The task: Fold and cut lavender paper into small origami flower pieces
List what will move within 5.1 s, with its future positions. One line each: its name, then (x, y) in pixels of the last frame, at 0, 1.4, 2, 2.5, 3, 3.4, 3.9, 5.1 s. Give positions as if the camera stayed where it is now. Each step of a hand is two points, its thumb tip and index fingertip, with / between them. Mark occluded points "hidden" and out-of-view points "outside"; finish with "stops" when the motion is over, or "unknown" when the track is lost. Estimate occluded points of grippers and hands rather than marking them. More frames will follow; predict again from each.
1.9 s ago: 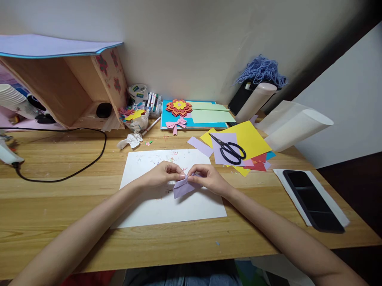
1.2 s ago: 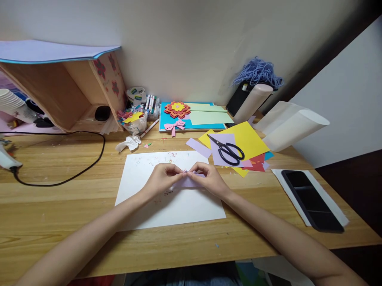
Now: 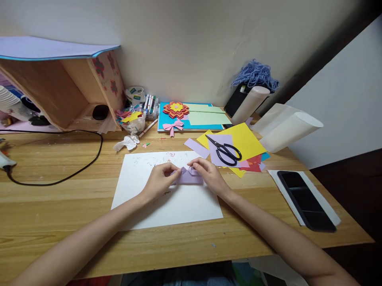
small folded lavender origami piece: (189, 178) (185, 185) (182, 184) (179, 182) (182, 186) (181, 188) (180, 187) (191, 188)
left hand: (182, 170)/(181, 174) (185, 170)/(187, 173) (186, 171)/(185, 173) (184, 171)/(183, 172) (187, 175)/(183, 179) (187, 176)/(183, 181) (186, 175)/(181, 179) (186, 178)/(182, 183)
right hand: (192, 165)/(190, 168) (191, 174)/(180, 170) (187, 173)/(191, 175) (186, 177)/(192, 178) (185, 173)/(188, 174) stops

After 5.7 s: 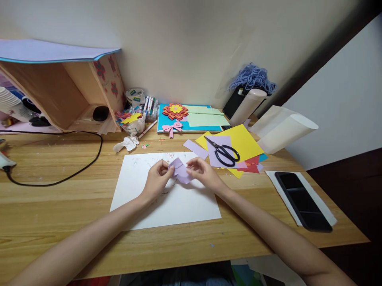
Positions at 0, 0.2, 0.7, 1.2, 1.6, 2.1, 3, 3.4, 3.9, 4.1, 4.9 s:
small folded lavender origami piece: (181, 171) (179, 168) (184, 169) (183, 169) (182, 170) (181, 170) (182, 173) (183, 180) (181, 181) (181, 181) (179, 177)
left hand: (176, 167)/(170, 172) (174, 166)/(168, 168) (183, 171)/(181, 181) (182, 169)/(186, 171) (182, 169)/(186, 170) (181, 168)/(185, 170) (182, 171)/(184, 174) (182, 176)/(181, 185) (184, 175)/(181, 183) stops
right hand: (187, 170)/(189, 166) (182, 176)/(186, 176) (190, 165)/(191, 162) (191, 168)/(185, 161) (191, 169)/(182, 163) (190, 172)/(181, 165) (185, 171)/(186, 174) (184, 173)/(187, 176) (183, 175)/(191, 178) (184, 173)/(190, 179) (182, 180)/(190, 184)

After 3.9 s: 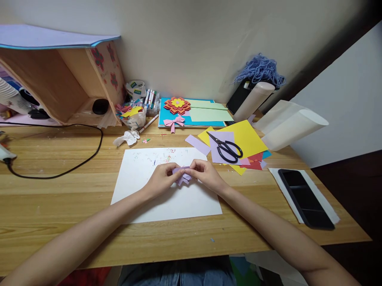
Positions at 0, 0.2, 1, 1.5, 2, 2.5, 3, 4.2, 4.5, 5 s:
small folded lavender origami piece: (183, 176) (183, 176) (181, 172) (181, 174) (181, 179) (178, 165) (182, 171) (184, 160) stops
left hand: (185, 170)/(182, 178) (186, 171)/(182, 179) (185, 171)/(181, 177) (187, 173)/(181, 179) (186, 177)/(181, 183) (183, 167)/(178, 167) (186, 174)/(182, 161) (179, 162)/(179, 161) (178, 161)/(178, 161) (183, 167)/(188, 171)
right hand: (184, 170)/(192, 174) (185, 169)/(191, 175) (183, 176)/(191, 180) (184, 173)/(187, 183) (186, 173)/(191, 182) (185, 171)/(188, 178) (186, 168)/(189, 171) (190, 159)/(193, 165) (190, 161)/(192, 165) (193, 167)/(193, 173)

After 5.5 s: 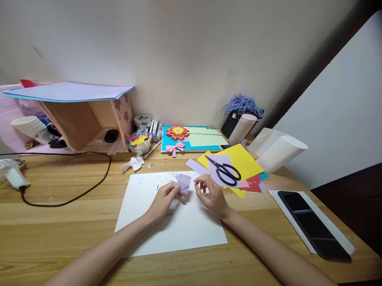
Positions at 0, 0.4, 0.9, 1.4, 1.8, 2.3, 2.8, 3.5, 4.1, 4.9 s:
small folded lavender origami piece: (183, 184) (187, 199) (189, 195) (209, 165) (241, 158) stops
black scissors: (223, 170) (223, 170) (223, 170) (223, 170) (223, 170) (224, 170) (220, 173) (214, 172) stops
lavender paper sheet: (221, 171) (221, 171) (221, 171) (221, 171) (221, 171) (221, 171) (221, 171) (227, 166) (191, 189) (183, 172)
left hand: (180, 185)/(184, 192) (188, 194)/(185, 207) (188, 194)/(186, 195) (185, 190)/(184, 181) (184, 189)/(183, 182) (184, 191)/(182, 181) (183, 191)/(182, 181) (182, 191)/(181, 181) (174, 179)/(184, 180) (162, 171)/(174, 172)
right hand: (197, 186)/(194, 184) (190, 194)/(186, 191) (190, 192)/(192, 192) (213, 165)/(213, 165) (241, 158)/(243, 153) (231, 164)/(233, 168) (220, 165)/(222, 169) (230, 159)/(237, 153) (198, 177)/(195, 175) (197, 179)/(196, 177)

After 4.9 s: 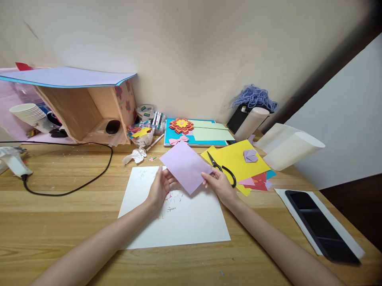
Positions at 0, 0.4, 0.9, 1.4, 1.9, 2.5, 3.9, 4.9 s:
lavender paper sheet: (186, 167) (194, 207) (188, 182) (193, 193) (187, 191) (192, 191) (194, 206) (191, 205)
left hand: (164, 164)/(177, 167) (186, 188)/(193, 190) (179, 172)/(182, 176) (187, 180)/(192, 181) (181, 173)/(188, 176) (188, 185)/(190, 176) (192, 192)/(187, 201) (192, 193)/(185, 201)
right hand: (201, 174)/(200, 172) (203, 182)/(202, 187) (215, 162)/(201, 172) (200, 182)/(190, 169) (191, 193)/(179, 179) (194, 185)/(193, 180) (197, 179)/(195, 180) (204, 170)/(203, 176)

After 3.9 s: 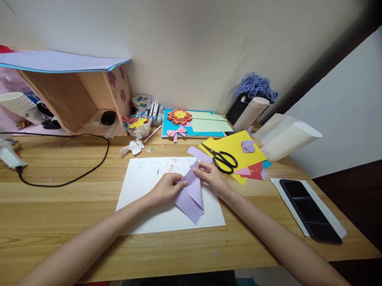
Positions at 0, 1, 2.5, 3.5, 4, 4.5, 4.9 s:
lavender paper sheet: (191, 195) (188, 194) (188, 180) (189, 176) (184, 195) (188, 193) (194, 178)
left hand: (190, 182)/(184, 190) (190, 183)/(182, 190) (186, 171)/(183, 177) (173, 165)/(164, 157) (186, 182)/(188, 183) (181, 177)/(181, 181) (171, 167)/(171, 171)
right hand: (194, 169)/(192, 170) (201, 161)/(200, 167) (192, 175)/(194, 180) (198, 170)/(202, 173) (190, 181)/(192, 184) (192, 178)/(196, 180) (203, 165)/(206, 169)

